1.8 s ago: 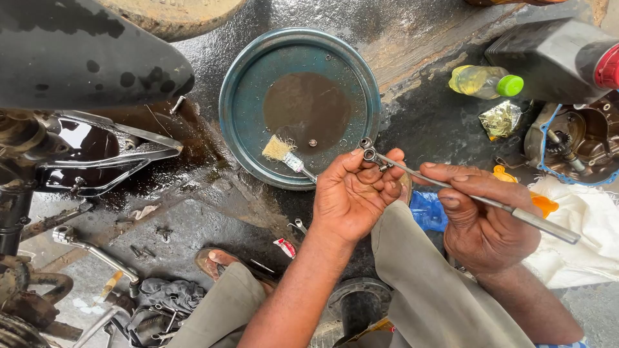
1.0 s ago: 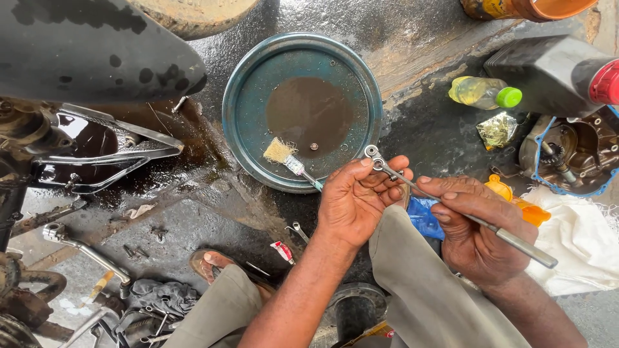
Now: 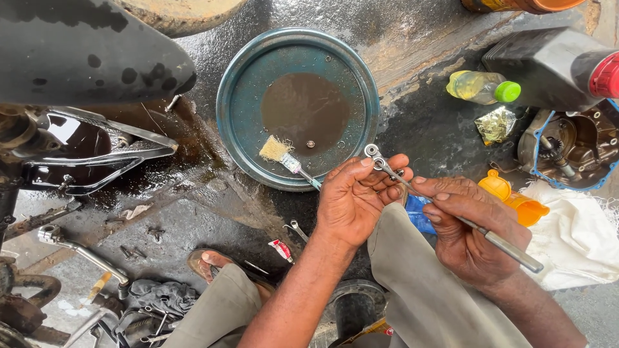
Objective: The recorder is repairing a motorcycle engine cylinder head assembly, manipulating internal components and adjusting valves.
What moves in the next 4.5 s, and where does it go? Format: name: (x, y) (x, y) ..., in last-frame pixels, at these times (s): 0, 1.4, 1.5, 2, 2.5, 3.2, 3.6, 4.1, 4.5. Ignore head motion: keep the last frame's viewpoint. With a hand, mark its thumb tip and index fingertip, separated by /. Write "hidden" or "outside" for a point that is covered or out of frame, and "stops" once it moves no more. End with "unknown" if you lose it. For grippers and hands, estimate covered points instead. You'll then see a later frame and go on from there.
small metal rocker arm: (381, 163) (387, 160) (388, 158) (391, 158) (391, 158) (393, 158) (391, 158) stops
long steel rod with thick cylindrical end: (466, 221) (480, 229) (487, 224) (487, 216) (479, 215) (474, 213) (480, 217) (522, 210) (478, 185)
right hand: (427, 205)/(439, 196) (441, 207)/(460, 201) (452, 205)/(472, 199) (457, 201)/(479, 195) (443, 198)/(462, 191) (437, 198)/(454, 189) (444, 201)/(463, 193) (501, 200)/(520, 190) (434, 157)/(445, 153)

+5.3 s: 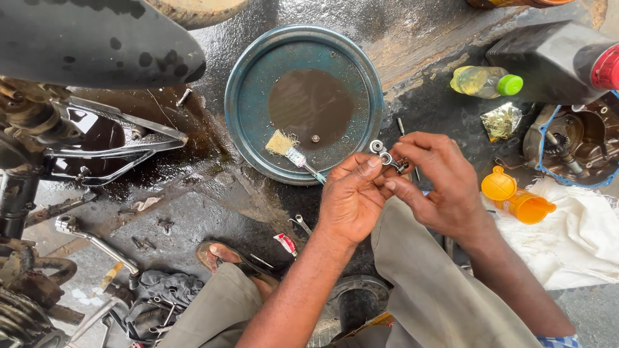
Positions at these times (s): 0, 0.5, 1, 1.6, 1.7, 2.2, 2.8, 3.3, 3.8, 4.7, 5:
small metal rocker arm: (386, 158) (389, 165) (382, 166) (333, 193) (334, 195) (336, 206) (325, 210) (316, 223) (305, 240) (147, 328) outside
long steel rod with thick cylindrical end: (412, 159) (412, 159) (412, 159) (400, 135) (398, 136) (405, 146) (402, 188) (414, 206) (416, 226) (422, 277) (417, 260)
left hand: (370, 161)/(375, 161) (373, 167)/(378, 165) (366, 169)/(369, 170) (324, 199)/(326, 192) (324, 200)/(327, 193) (327, 211)/(330, 203) (318, 215)/(319, 208) (307, 228)/(308, 222) (295, 248)/(301, 235) (153, 321)/(154, 313) outside
right hand: (389, 179)/(401, 145) (393, 175)/(401, 161) (386, 174)/(395, 161) (402, 140)/(408, 133) (398, 138)/(403, 133) (405, 154)/(412, 154) (417, 205)/(411, 192) (413, 209)/(408, 203) (402, 206)/(399, 198) (425, 277)/(419, 262) (425, 266)/(420, 248)

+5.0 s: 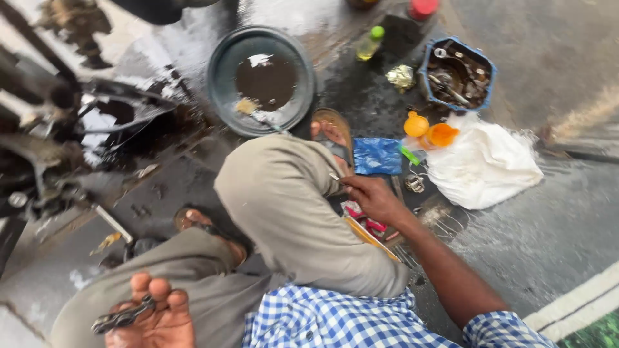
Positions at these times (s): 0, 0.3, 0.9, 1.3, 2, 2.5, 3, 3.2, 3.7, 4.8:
small metal rocker arm: (123, 316) outside (46, 324) outside outside outside (161, 306) (168, 306) (196, 333) (232, 269)
long steel rod with thick cylindrical end: (340, 181) (275, 168) (93, 134) (75, 123) (63, 120) (162, 132) (261, 143) (265, 135) (286, 277) (299, 245)
engine cylinder head: hidden (47, 172) (47, 172) (51, 185) (38, 198) (176, 238) (229, 212) (232, 211) (197, 271) (223, 228)
left hand: (117, 329)/(126, 316) outside/(140, 346) (55, 334)/(48, 325) outside outside outside (166, 320)/(161, 296) (174, 321)/(169, 307) outside/(190, 323) (246, 295)/(223, 282)
right hand: (349, 189)/(344, 178) (378, 154)/(370, 138) (93, 165)/(97, 151) (61, 157)/(103, 125) (67, 156)/(83, 154) (201, 188)/(227, 187) (247, 170)/(270, 169) (251, 167)/(274, 150) (258, 320)/(238, 290) (293, 269)/(294, 256)

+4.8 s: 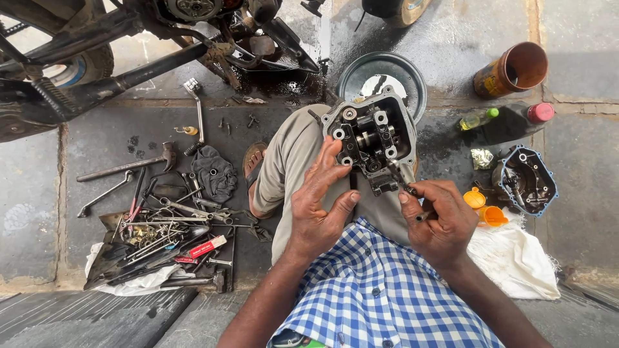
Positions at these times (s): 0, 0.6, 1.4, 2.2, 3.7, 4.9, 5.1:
small metal rocker arm: (366, 166) (368, 159) (368, 159) (367, 156) (363, 153) (361, 148) (361, 148)
long steel rod with thick cylindrical end: (406, 189) (386, 194) (375, 196) (368, 196) (368, 186) (452, 133) (457, 135)
engine cylinder head: (372, 137) (368, 134) (370, 134) (377, 133) stops
left hand: (356, 193)/(351, 171) (372, 180)/(365, 151) (373, 175)/(368, 146) (367, 167)/(363, 145) (369, 150)/(364, 142) stops
right hand: (402, 197)/(409, 188) (378, 180)/(387, 170) (374, 178)/(383, 171) (369, 176)/(378, 169) (369, 178)/(380, 165) (463, 130)/(447, 128) (468, 133)/(452, 130)

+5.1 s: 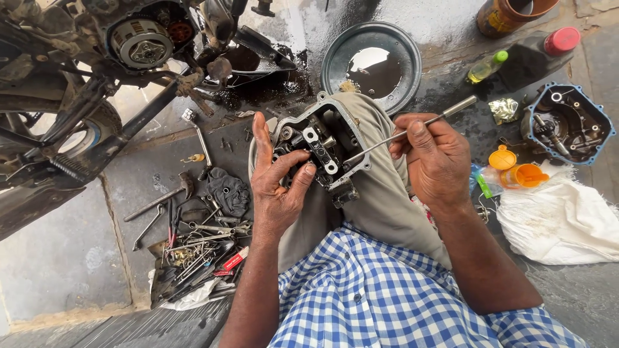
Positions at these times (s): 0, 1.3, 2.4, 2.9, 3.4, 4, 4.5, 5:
small metal rocker arm: (311, 164) (313, 167) (312, 172) (313, 171) (310, 183) stops
long steel rod with thick cylindrical end: (410, 130) (357, 154) (342, 164) (340, 162) (338, 162) (339, 163) stops
engine cylinder head: (323, 148) (323, 146) (312, 158) (310, 156) (300, 161) (298, 163) stops
left hand: (315, 166)/(310, 157) (315, 168)/(309, 160) (313, 176)/(308, 166) (312, 176)/(308, 164) (326, 212)/(309, 201) (318, 199)/(308, 196) stops
right hand: (420, 127)/(404, 125) (393, 144)/(371, 138) (370, 162)/(347, 155) (370, 161)/(338, 155) (356, 168)/(337, 153) (362, 161)/(345, 155) (362, 166)/(344, 156) (369, 155)/(351, 155)

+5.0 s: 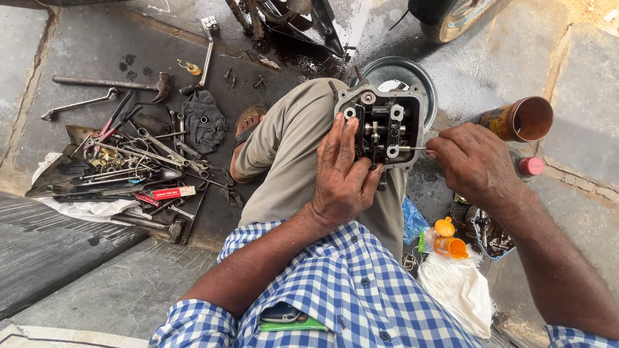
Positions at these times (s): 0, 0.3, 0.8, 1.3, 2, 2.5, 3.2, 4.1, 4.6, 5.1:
long steel rod with thick cylindrical end: (414, 148) (410, 149) (409, 149) (407, 149) stops
right hand: (440, 153)/(431, 144) (437, 157)/(425, 146) (424, 158)/(423, 148) (423, 157)/(418, 149) (411, 157)/(405, 148) (416, 158)/(417, 144) (411, 155)/(410, 149) stops

